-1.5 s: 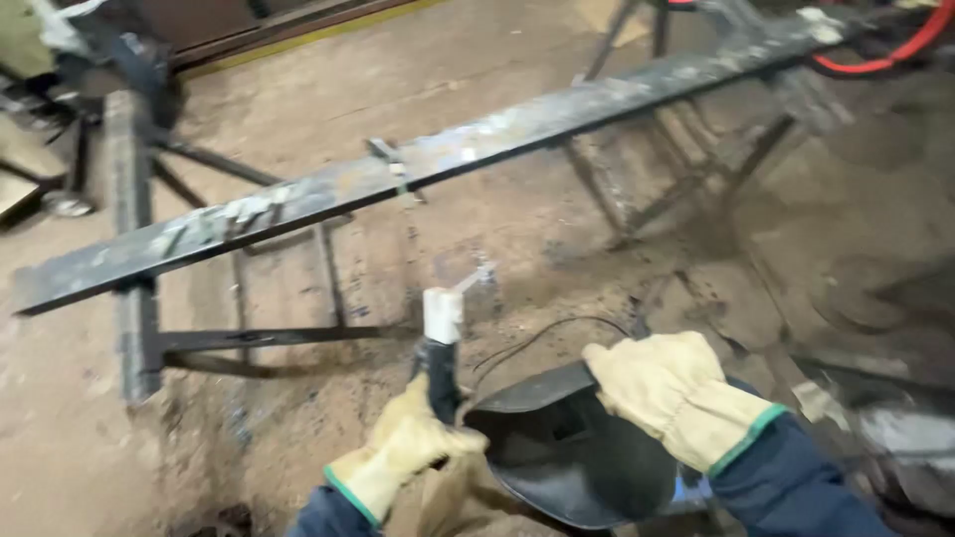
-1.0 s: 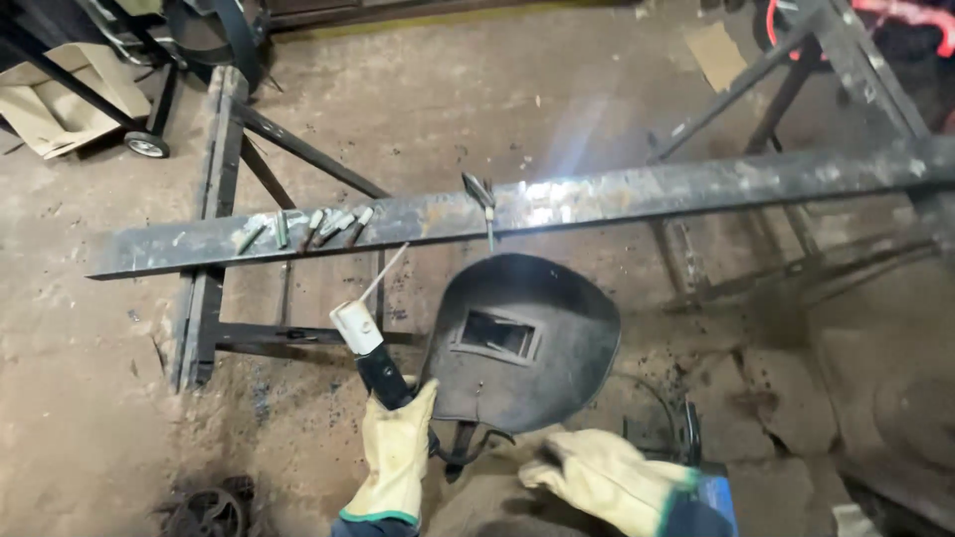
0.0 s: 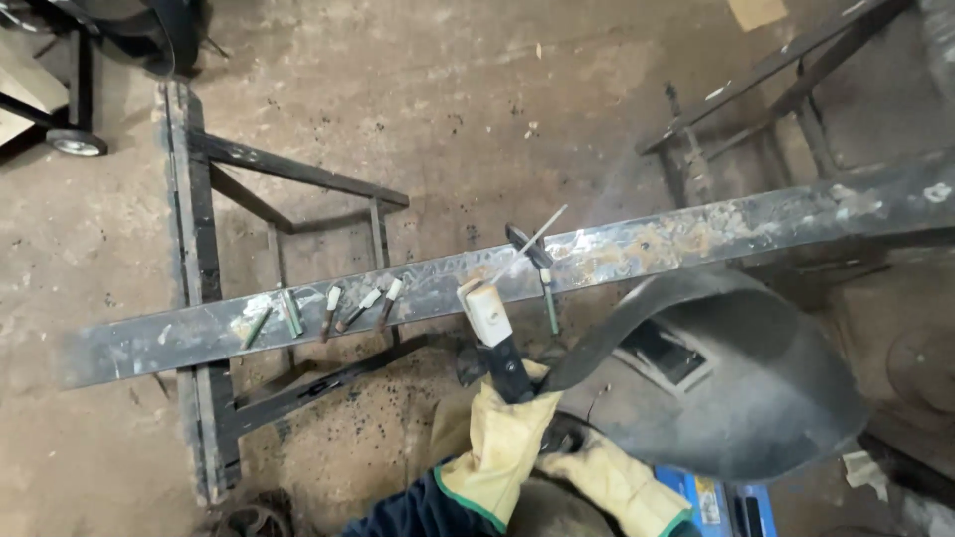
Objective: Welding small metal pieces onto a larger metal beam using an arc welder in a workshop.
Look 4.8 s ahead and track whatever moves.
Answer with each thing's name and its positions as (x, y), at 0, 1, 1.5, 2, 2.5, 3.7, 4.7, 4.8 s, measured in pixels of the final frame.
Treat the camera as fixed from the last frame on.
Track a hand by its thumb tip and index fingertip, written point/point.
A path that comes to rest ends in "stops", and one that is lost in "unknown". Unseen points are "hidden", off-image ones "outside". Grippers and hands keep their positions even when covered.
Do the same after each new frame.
dark handheld welding shield: (709, 376) (782, 253) (756, 286) (732, 262) (637, 288) (734, 222) (741, 200) (753, 194)
black and white electrode holder: (497, 343) (443, 410) (452, 423) (468, 402) hidden (466, 402) (476, 389) (476, 389)
left hand: (558, 399)/(544, 386) (474, 366)/(463, 370) (494, 383)/(491, 386) (494, 407)/(502, 371) (496, 396)/(495, 373) (489, 411)/(485, 405) (480, 420)/(457, 383) (481, 419)/(458, 383)
right hand: (545, 470)/(548, 446) (663, 395)/(650, 414) (635, 443)/(623, 466) (608, 437)/(608, 452) (576, 449)/(569, 445) (645, 451)/(633, 443) (654, 431)/(638, 435) (650, 423)/(637, 431)

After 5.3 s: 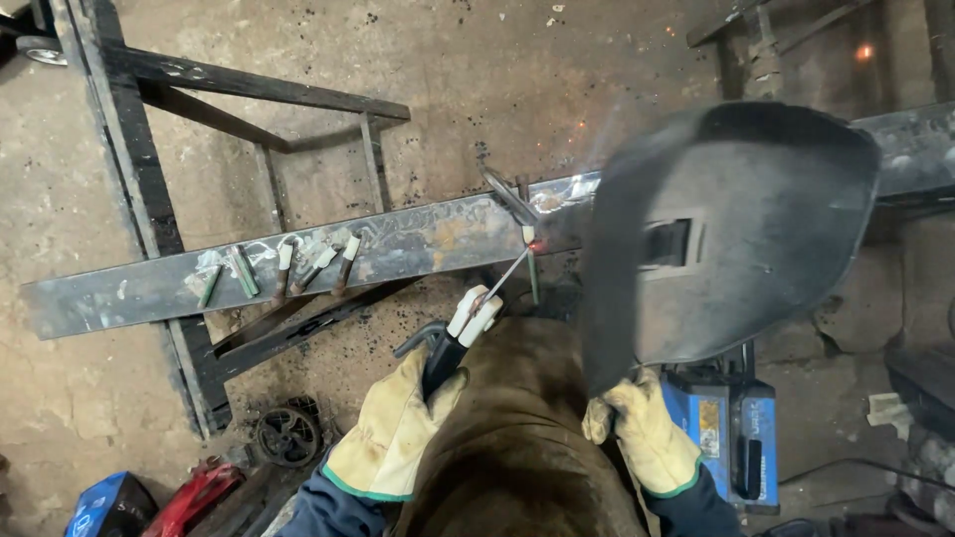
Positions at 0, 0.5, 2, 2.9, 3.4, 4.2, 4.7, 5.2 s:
dark handheld welding shield: (728, 239) (617, 263) (859, 98) outside stops
black and white electrode holder: (455, 340) (445, 358) (414, 170) (442, 180) (455, 240) stops
metal rod workpiece with white band and green end: (530, 243) (530, 243) (530, 243) (530, 243) (530, 243) (530, 243) (557, 230) (557, 233)
dark metal C-clamp: (510, 200) (510, 200) (510, 200) (510, 200) (510, 200) (553, 174) stops
left hand: (459, 379)/(437, 337) (461, 374)/(446, 348) (436, 212)/(400, 217) (445, 185)/(402, 209) (519, 199)/(523, 164) (523, 177)/(524, 171) (520, 183)/(526, 176) (511, 181)/(518, 173)
right hand: (626, 401)/(615, 396) (580, 404)/(570, 396) (755, 198)/(743, 209) (803, 305)/(737, 252) (586, 325)/(574, 315) (544, 239)/(556, 228) (577, 285)/(546, 293) (563, 291)/(557, 283)

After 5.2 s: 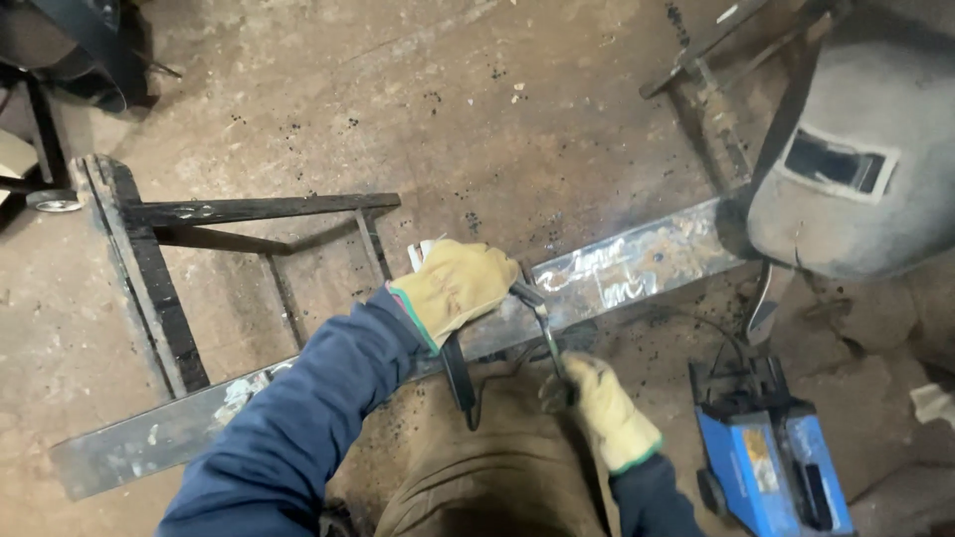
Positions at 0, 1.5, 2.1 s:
dark metal C-clamp: (524, 292) (503, 304) hidden
left hand: (490, 291)/(495, 282) (479, 288)/(481, 283) (515, 317)/(510, 246)
right hand: (565, 367)/(558, 358) (569, 373)/(560, 370) (579, 377)/(574, 369)

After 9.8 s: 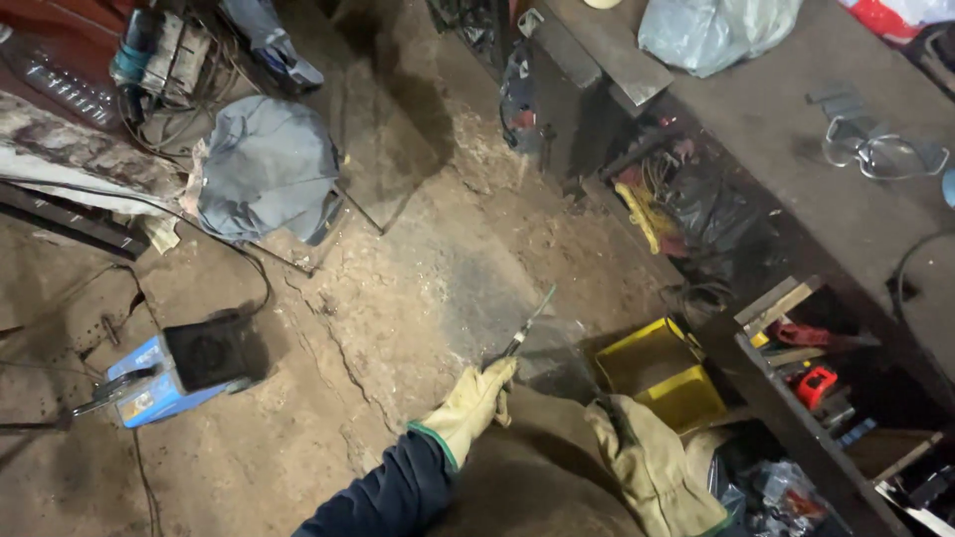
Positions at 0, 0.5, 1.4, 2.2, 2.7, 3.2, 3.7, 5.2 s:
metal rod workpiece with white band and green end: (521, 336) (517, 336) (529, 328) (474, 350) (473, 334) (472, 321) (496, 286) (394, 341)
chipping hammer with spring handle: (597, 391) (596, 387) (598, 372) (678, 357) (778, 153) (768, 151) (768, 151) (647, 189)
wire brush with red handle: (813, 337) (813, 337) (813, 337) (813, 337) (813, 337) (713, 251) (732, 236) (399, 341)
left hand: (512, 360)/(520, 372) (507, 359)/(517, 364) (519, 368)/(493, 379) (469, 375)/(466, 384) unknown
right hand: (608, 413)/(596, 416) (606, 405)/(594, 406) (605, 404)/(606, 404) (668, 365)/(677, 351) (785, 183)/(804, 188) (729, 236)/(712, 256) (716, 244)/(708, 255) (632, 186)/(658, 173)

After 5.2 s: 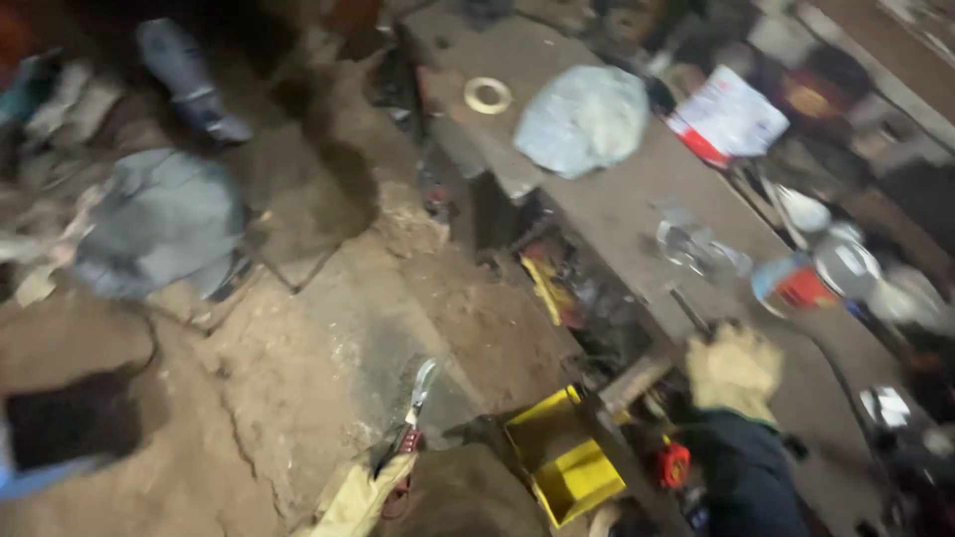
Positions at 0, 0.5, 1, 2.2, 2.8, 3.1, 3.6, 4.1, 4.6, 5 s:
metal rod workpiece with white band and green end: (410, 418) (275, 508) outside hidden hidden outside hidden hidden hidden hidden
chipping hammer with spring handle: (701, 325) (402, 455) outside hidden hidden hidden hidden hidden hidden hidden
wire brush with red handle: (415, 418) outside outside hidden hidden hidden hidden hidden hidden hidden
left hand: (429, 535)/(424, 532) outside outside outside unknown

